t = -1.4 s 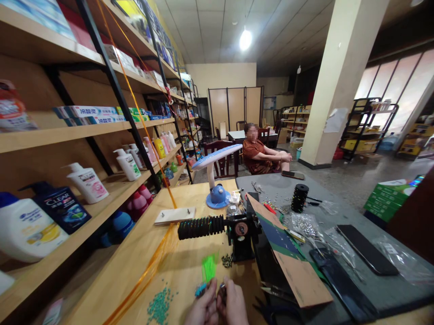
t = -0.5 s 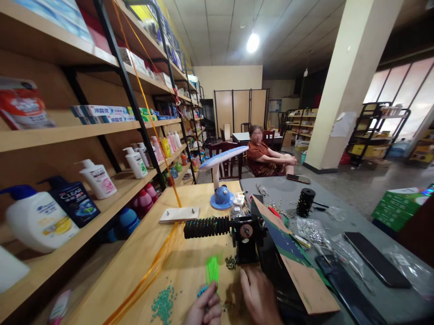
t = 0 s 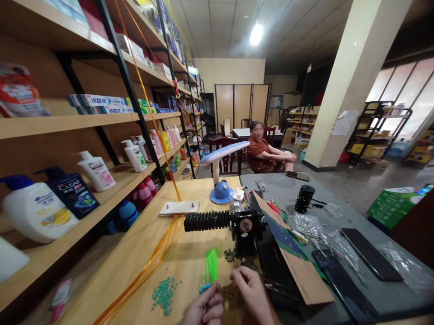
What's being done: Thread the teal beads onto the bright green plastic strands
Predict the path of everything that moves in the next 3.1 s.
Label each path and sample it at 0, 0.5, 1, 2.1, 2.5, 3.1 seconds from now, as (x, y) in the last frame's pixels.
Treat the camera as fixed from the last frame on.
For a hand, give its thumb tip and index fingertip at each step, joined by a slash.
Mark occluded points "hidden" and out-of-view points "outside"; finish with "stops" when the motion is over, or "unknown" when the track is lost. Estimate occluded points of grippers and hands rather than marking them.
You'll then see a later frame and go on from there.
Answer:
teal beaded bundle: (205, 288) (206, 301) (190, 309) stops
small dark lighter: (243, 272) (251, 266) stops
left hand: (211, 283)/(214, 293) (219, 297)/(215, 314) (205, 303)/(203, 320) (214, 294)/(207, 317) (205, 297)/(204, 316) (210, 296)/(204, 317)
right hand: (233, 267)/(233, 283) (215, 279)/(222, 293) (248, 290)/(245, 294) (217, 301)/(218, 313) (211, 302)/(211, 312) (212, 302)/(209, 311)

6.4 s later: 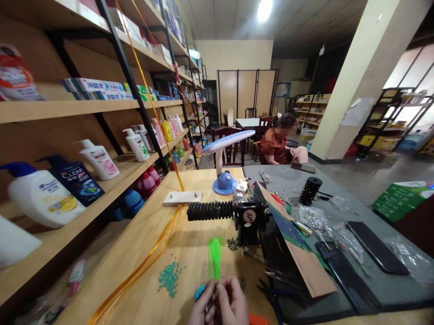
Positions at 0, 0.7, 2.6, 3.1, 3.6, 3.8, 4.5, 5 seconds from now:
teal beaded bundle: hidden (164, 302) hidden (172, 300) stops
right hand: (221, 283)/(217, 293) (250, 264)/(244, 268) (188, 302)/(194, 311) (186, 300)/(192, 307) (185, 299)/(192, 306) (185, 299)/(192, 306) (188, 303)/(193, 306) (190, 303)/(192, 306)

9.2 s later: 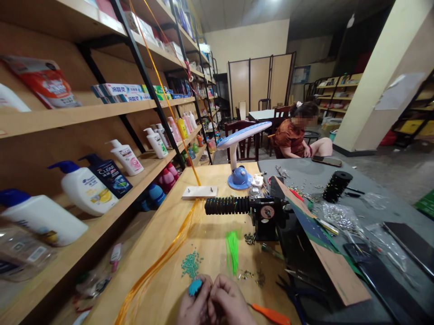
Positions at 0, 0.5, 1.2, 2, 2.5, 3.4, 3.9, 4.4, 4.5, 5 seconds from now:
teal beaded bundle: (195, 287) (196, 288) (196, 287) (196, 288) (194, 285) (191, 274) (189, 268) (190, 266) stops
left hand: (209, 281)/(209, 288) (210, 281)/(209, 290) (210, 282)/(209, 285) (210, 281)/(208, 293) (208, 279)/(206, 290) (204, 267)/(203, 276) (202, 263)/(201, 270) (202, 260)/(202, 268) stops
right hand: (210, 291)/(213, 294) (208, 288)/(213, 296) (207, 286)/(213, 296) (209, 287)/(215, 296) (210, 283)/(213, 293) (204, 280)/(212, 283) (206, 276)/(211, 278) (204, 274)/(207, 273) (206, 275)/(208, 274) (210, 270)/(209, 273)

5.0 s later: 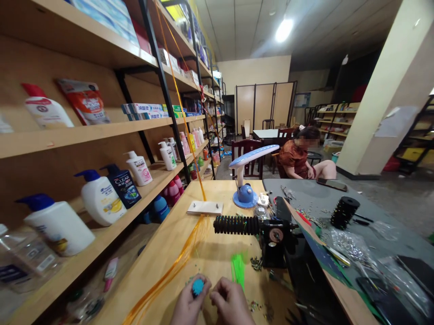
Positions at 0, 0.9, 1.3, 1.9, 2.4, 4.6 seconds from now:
teal beaded bundle: (197, 287) (199, 287) (202, 288) (203, 287) (204, 287) (224, 303)
left hand: (211, 281)/(206, 292) (213, 281)/(208, 291) (214, 282)/(209, 292) (213, 282)/(209, 291) (213, 283)/(210, 291) (230, 293)/(230, 288)
right hand: (214, 296)/(213, 301) (213, 297)/(211, 298) (214, 295)/(213, 300) (217, 295)/(212, 295) (215, 292)/(212, 296) (235, 279)/(229, 283)

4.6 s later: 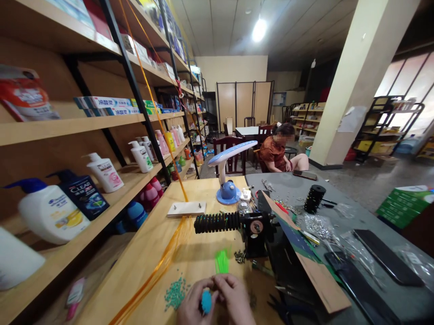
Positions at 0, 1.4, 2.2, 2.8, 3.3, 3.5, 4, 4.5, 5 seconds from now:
teal beaded bundle: (206, 302) (209, 307) (212, 288) (216, 288) (215, 288) (211, 287) (207, 293) (202, 292) (190, 292)
small dark lighter: (262, 268) (262, 268) (248, 277) (234, 286) (235, 284) (254, 271) (264, 268) stops
left hand: (213, 290)/(213, 285) (216, 302)/(217, 306) (217, 280)/(219, 288) (209, 284)/(220, 284) (215, 283)/(220, 287) (222, 284)/(219, 290) (223, 286)/(218, 293) (220, 286)/(215, 292) (201, 293)/(200, 299)
right hand: (216, 276)/(212, 281) (229, 295)/(226, 279) unknown

